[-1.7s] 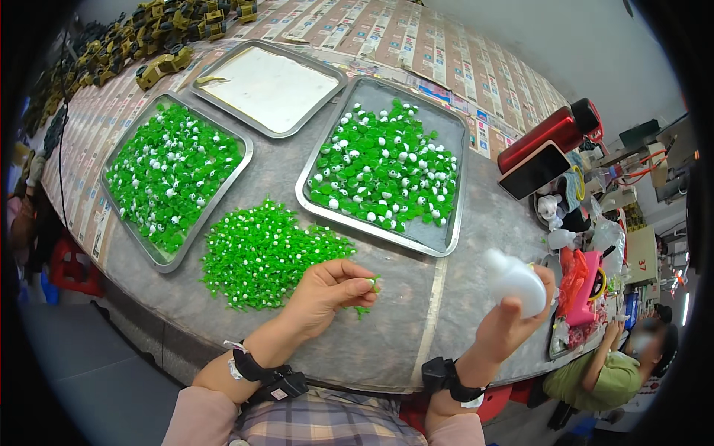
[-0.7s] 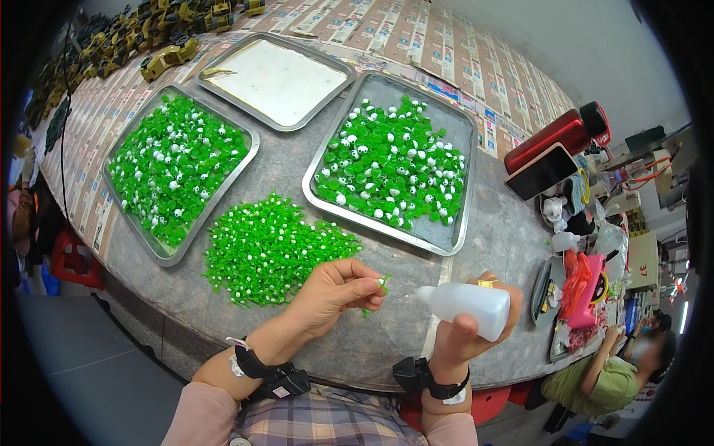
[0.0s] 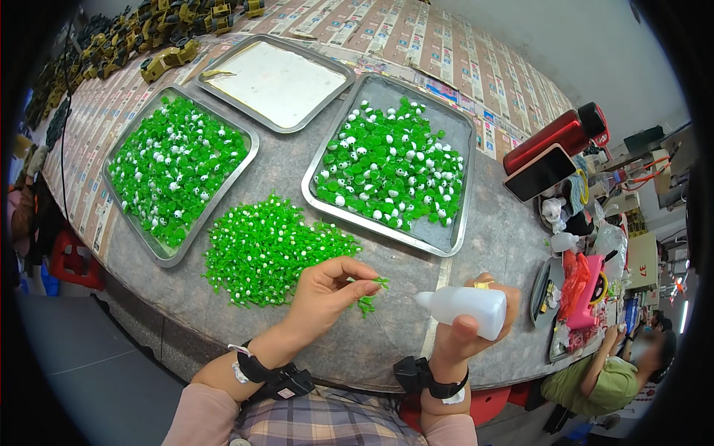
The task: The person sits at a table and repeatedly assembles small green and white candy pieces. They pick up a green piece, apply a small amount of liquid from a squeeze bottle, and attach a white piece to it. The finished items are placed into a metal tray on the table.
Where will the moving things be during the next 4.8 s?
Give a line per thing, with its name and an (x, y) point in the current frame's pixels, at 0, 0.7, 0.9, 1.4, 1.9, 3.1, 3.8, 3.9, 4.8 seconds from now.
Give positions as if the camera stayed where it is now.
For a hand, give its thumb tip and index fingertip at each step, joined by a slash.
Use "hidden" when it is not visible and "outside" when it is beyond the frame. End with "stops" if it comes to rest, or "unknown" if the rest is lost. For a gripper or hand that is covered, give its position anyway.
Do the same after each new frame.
translucent white squeeze bottle: (466, 308) (512, 253) (500, 261) stops
small green stem piece: (380, 282) (379, 276) (378, 278) (375, 273) (378, 281) (380, 283) (361, 262) (252, 191) hidden
white ball piece with green cap: hidden hidden hidden (403, 217) (387, 281) (388, 283) (368, 263) (249, 185) hidden
left hand: (372, 287)/(373, 279) (368, 278)/(371, 271) (368, 280)/(369, 274) (365, 276)/(366, 270) (367, 279)/(371, 276) (372, 286)/(374, 281) (352, 263)/(351, 259) (242, 208)/(251, 196) (375, 295)/(380, 286)
right hand: (463, 327)/(482, 294) (503, 257)/(516, 243) (517, 260)/(535, 248) (409, 227)/(413, 208) (394, 284)/(388, 272) (394, 290)/(397, 272) (399, 277)/(397, 266) (393, 289)/(394, 276) (471, 272)/(477, 265)

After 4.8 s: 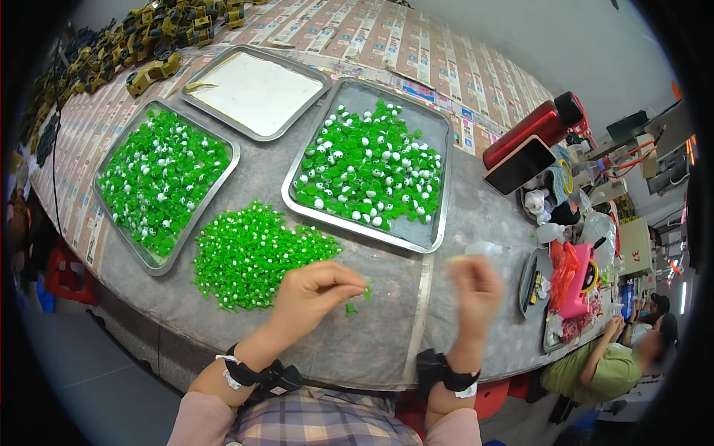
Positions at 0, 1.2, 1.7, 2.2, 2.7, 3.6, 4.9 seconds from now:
translucent white squeeze bottle: (482, 251) (390, 283) (484, 287) (438, 303) (438, 302) (440, 298) (487, 257)
left hand: (357, 293)/(361, 284) (352, 271)/(370, 268) (358, 282)/(368, 277) (355, 284)/(359, 284) (355, 285)/(358, 285) unknown
right hand: (453, 267)/(458, 260) (381, 297)/(389, 266) (482, 307)/(503, 272) (410, 323)/(453, 286) (408, 315)/(453, 284) (425, 317)/(455, 280) (396, 225)/(397, 213)

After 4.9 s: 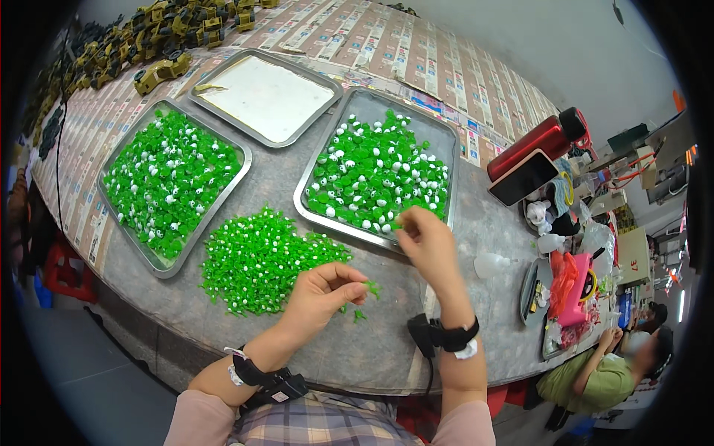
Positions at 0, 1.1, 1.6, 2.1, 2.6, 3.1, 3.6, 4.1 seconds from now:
translucent white squeeze bottle: (490, 265) (490, 265) (490, 265) (490, 265) (490, 265) (490, 265) (490, 265) (496, 286)
white ball piece with green cap: (397, 224) (386, 291) (378, 289) (380, 294) hidden hidden hidden hidden
small green stem piece: hidden hidden hidden hidden (376, 291) (385, 311) (367, 288) (368, 283)
left hand: (363, 288)/(363, 284) (361, 288)/(364, 284) (363, 288)/(365, 284) (368, 300)/(365, 294) (189, 199)/(198, 188) (382, 317)/(393, 304) (361, 283)/(364, 281) (359, 283)/(366, 278)
right hand: (404, 233)/(404, 222) (389, 297)/(394, 282) (383, 297)/(390, 281) (385, 295)/(379, 282) (384, 296)/(391, 285) (393, 309)/(391, 298) (497, 267)/(520, 256) (494, 304)/(508, 270)

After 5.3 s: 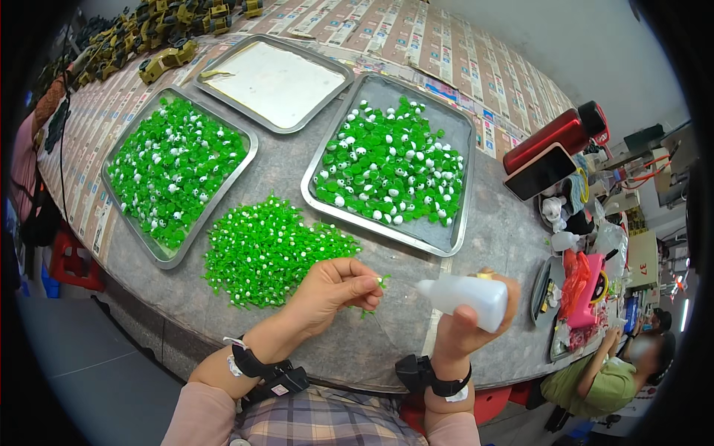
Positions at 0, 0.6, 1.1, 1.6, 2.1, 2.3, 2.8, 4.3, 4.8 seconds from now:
translucent white squeeze bottle: (467, 300) (457, 299) (508, 251) (502, 258) stops
small green stem piece: (383, 281) (382, 281) (378, 272) (376, 271) (385, 295) (382, 289) (382, 281) (383, 291) hidden
white ball piece with green cap: hidden hidden hidden (435, 212) (393, 274) (389, 281) (395, 281) (390, 290) hidden
left hand: (371, 280)/(373, 281) (371, 282)/(374, 273) (367, 274)/(367, 268) (366, 273)/(367, 267) (374, 294)/(377, 288) (372, 288)/(375, 281) (370, 278)/(374, 275) (375, 295)/(372, 288) (202, 200)/(214, 187)
right hand: (460, 317)/(487, 279) (447, 315)/(478, 279) (502, 254)/(512, 241) (437, 219)/(444, 214) (403, 279)/(403, 264) (394, 288)/(397, 267) (399, 290)/(405, 270) (394, 293)/(389, 276) (375, 313)/(383, 305)

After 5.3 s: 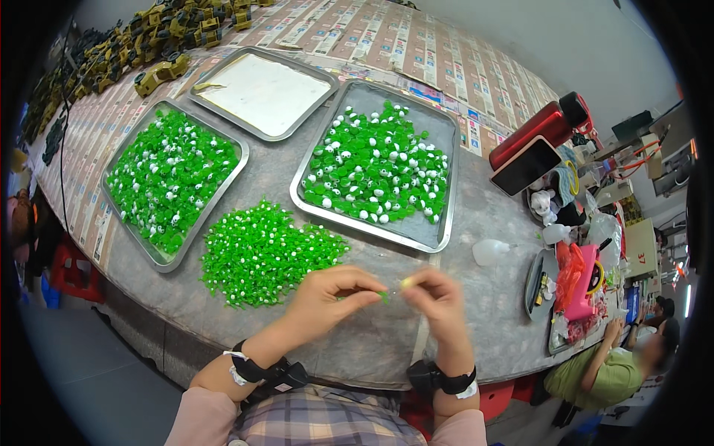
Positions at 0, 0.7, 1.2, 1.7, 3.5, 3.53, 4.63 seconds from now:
translucent white squeeze bottle: (489, 252) (501, 262) (444, 297) (442, 297) (484, 255) stops
small green stem piece: (384, 295) (362, 278) (365, 279) (365, 278) (359, 270) (357, 270) (365, 273)
left hand: (373, 297)/(380, 286) (353, 277)/(358, 269) (356, 279)/(357, 277) (354, 278)/(358, 278) (349, 271)/(349, 265) (349, 270)/(349, 265) (353, 273)/(358, 268)
right hand: (416, 287)/(419, 283) (493, 271)/(503, 249) (427, 318)/(463, 281) (421, 316)/(458, 278) (444, 228)/(457, 213) (412, 223)/(422, 208) (378, 284)/(378, 265)

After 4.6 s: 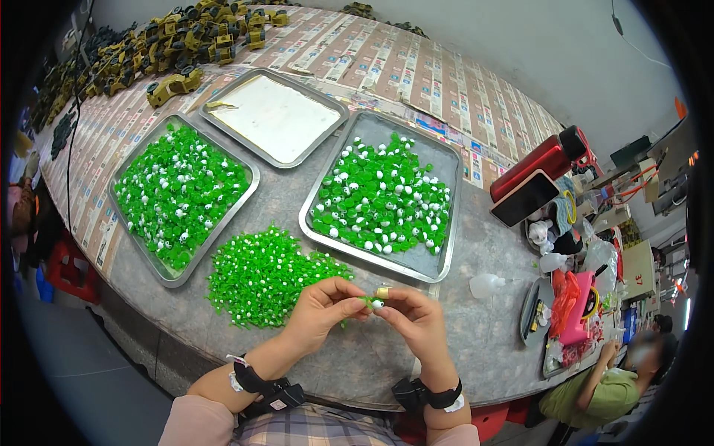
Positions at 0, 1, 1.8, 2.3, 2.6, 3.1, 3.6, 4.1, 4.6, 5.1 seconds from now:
translucent white squeeze bottle: (485, 285) (485, 285) (485, 285) (485, 285) (485, 285) (485, 285) (485, 285) (485, 285) (490, 284) (465, 316)
small bunch of green stem pieces: (338, 271) (338, 271) (330, 276) (348, 301) (392, 309) (397, 305) stops
left hand: (358, 301)/(363, 296) (367, 313)/(365, 308) (161, 219)/(157, 206) (362, 346)/(361, 332) (365, 314)/(370, 304) (378, 358)/(369, 361) (380, 362)/(369, 365) (376, 317)/(385, 305) (372, 309)/(382, 301) (362, 304)/(364, 301)
right hand: (381, 311)/(381, 294) (384, 311)/(382, 294) (348, 301)/(344, 280) (364, 313)/(353, 295) (429, 301)/(423, 290) (363, 273)/(356, 260) (357, 268)/(359, 266) (394, 322)/(399, 316) (480, 287)/(493, 276) (459, 339)/(488, 305)

